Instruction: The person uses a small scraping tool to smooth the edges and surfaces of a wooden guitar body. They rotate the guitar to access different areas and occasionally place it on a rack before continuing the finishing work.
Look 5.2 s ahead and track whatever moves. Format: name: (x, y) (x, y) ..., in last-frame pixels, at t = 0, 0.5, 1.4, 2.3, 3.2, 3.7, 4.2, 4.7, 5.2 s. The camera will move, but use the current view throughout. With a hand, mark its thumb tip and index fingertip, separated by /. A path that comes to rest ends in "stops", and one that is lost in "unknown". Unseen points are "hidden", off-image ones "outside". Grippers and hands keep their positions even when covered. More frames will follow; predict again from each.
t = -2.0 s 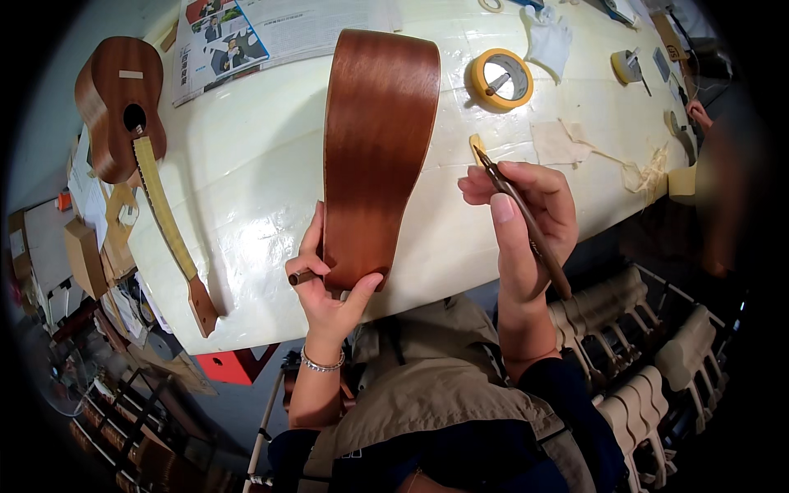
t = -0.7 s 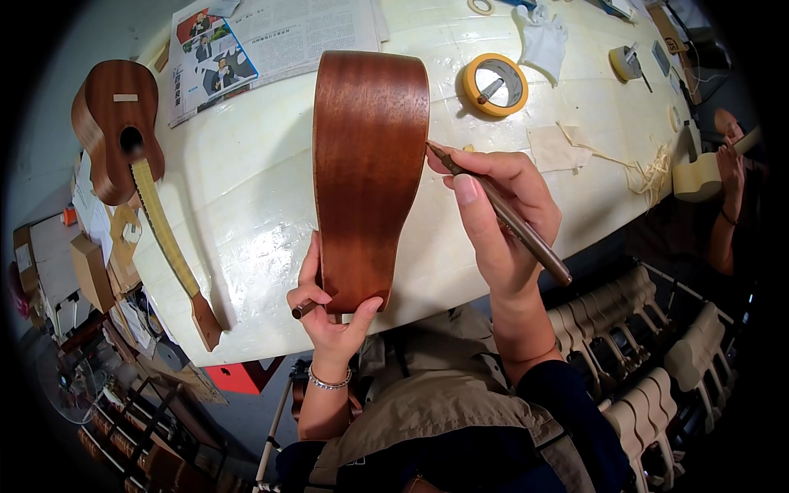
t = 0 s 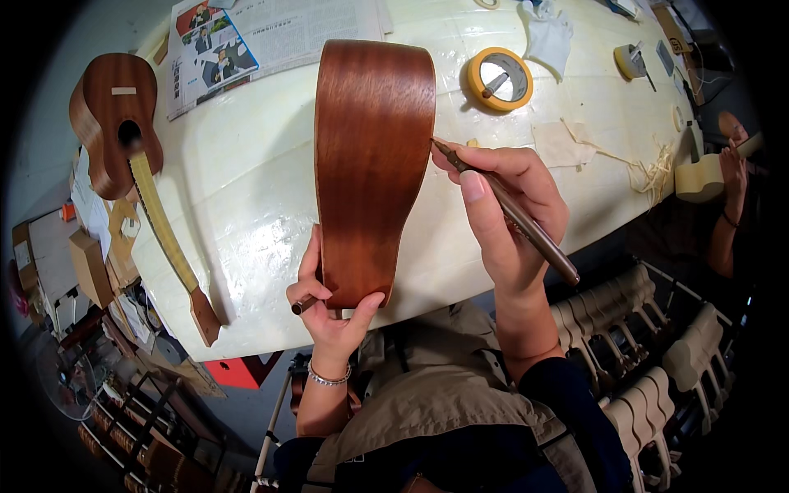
brown touch-up pen: (508, 210) (506, 215) (479, 252) (477, 246) (468, 254) (464, 261) (461, 262) (462, 260) (456, 269)
right hand: (462, 178)/(463, 153) (458, 184)/(460, 158) (440, 230)/(448, 204) (436, 220)/(440, 196) (429, 232)/(433, 211) (427, 239)/(430, 219) (425, 242)/(425, 222) (425, 241)/(428, 220) (420, 251)/(420, 232)

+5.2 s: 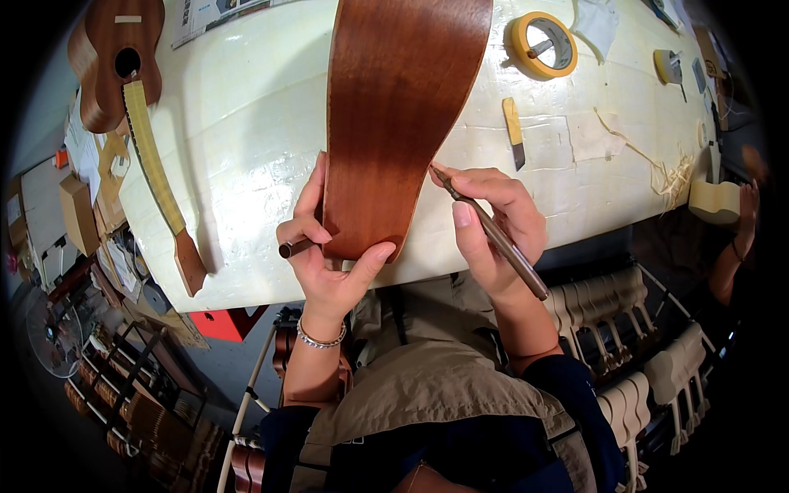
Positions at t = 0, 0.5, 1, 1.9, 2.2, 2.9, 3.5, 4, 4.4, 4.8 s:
reddish-brown wooden ukulele: (393, 123) (391, 126) (371, 148) (373, 109) (361, 103) (306, 270) (379, 254) (383, 259) stops
brown touch-up pen: (491, 230) (483, 242) (540, 279) (629, 20) outside (573, 170) (529, 281) (514, 287) stops
brown pen cap: (293, 247) (292, 246) (291, 294) (374, 276) hidden hidden hidden hidden hidden hidden
right hand: (451, 204)/(456, 181) (446, 217)/(449, 198) (514, 257)/(514, 236) outside outside (569, 168)/(522, 109) (476, 281)/(468, 253) (454, 278)/(454, 268) stops

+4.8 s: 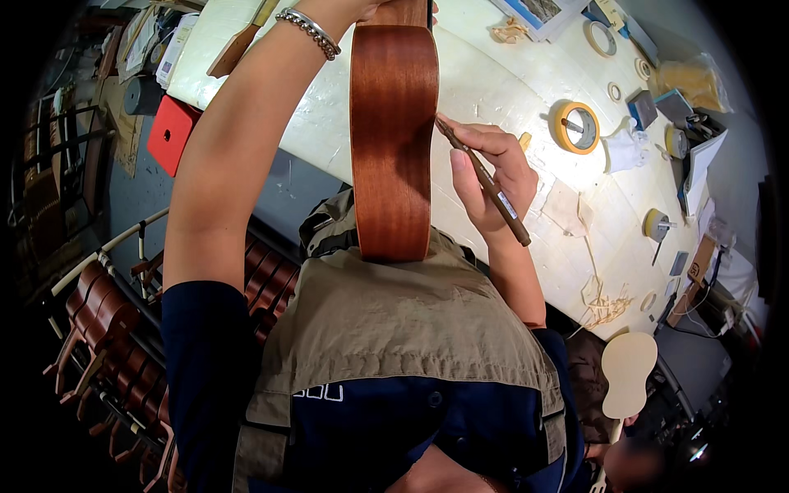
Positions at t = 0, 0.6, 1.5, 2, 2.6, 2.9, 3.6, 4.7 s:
reddish-brown wooden ukulele: (393, 137) (393, 137) (394, 137) (391, 138) (388, 90) (393, 115) (401, 122) (400, 65)
brown touch-up pen: (485, 181) (482, 189) (481, 192) (479, 194) (626, 117) (680, 84) hidden (547, 176)
brown pen cap: hidden hidden hidden hidden hidden outside (468, 25) hidden
left hand: outside outside outside outside outside (434, 66)/outside (437, 131)/(456, 57) outside
right hand: (451, 149)/(461, 135) (450, 159)/(457, 148) (449, 161)/(457, 150) (448, 165)/(455, 155) (602, 81)/(593, 56) (708, 71)/(622, 17) unknown

